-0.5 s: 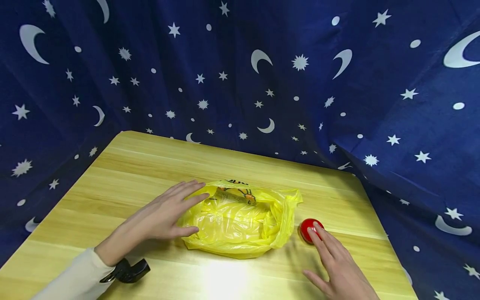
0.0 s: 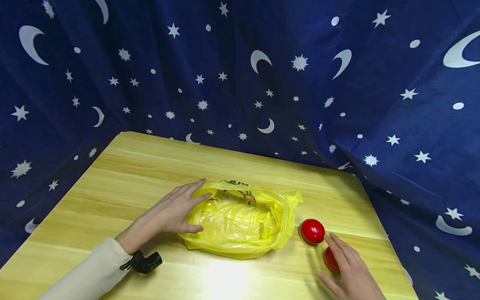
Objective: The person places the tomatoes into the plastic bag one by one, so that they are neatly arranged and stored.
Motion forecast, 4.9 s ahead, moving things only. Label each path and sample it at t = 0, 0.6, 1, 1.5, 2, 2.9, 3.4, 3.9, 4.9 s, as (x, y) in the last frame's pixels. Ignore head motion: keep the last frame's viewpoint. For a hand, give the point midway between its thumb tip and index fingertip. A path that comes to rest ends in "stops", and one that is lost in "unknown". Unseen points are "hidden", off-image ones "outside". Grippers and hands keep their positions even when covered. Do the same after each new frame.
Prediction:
red tomato: (335, 259) (335, 259) (335, 259) (340, 259) (338, 261) (315, 243) (252, 214) (227, 212) (219, 221)
right hand: (326, 260) (348, 267) (349, 263) (346, 262) (344, 265) (319, 246) (256, 217) (230, 213) (223, 219)

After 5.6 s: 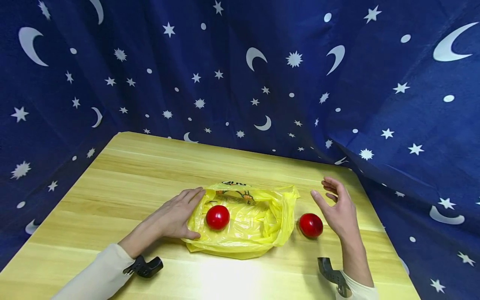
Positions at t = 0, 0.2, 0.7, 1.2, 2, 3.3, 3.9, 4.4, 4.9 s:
red tomato: (311, 225) (311, 225) (311, 225) (310, 225) (309, 211) (256, 207) (246, 218) stops
right hand: (324, 186) (325, 203) (316, 222) (316, 226) (314, 213) (259, 210) (249, 220) stops

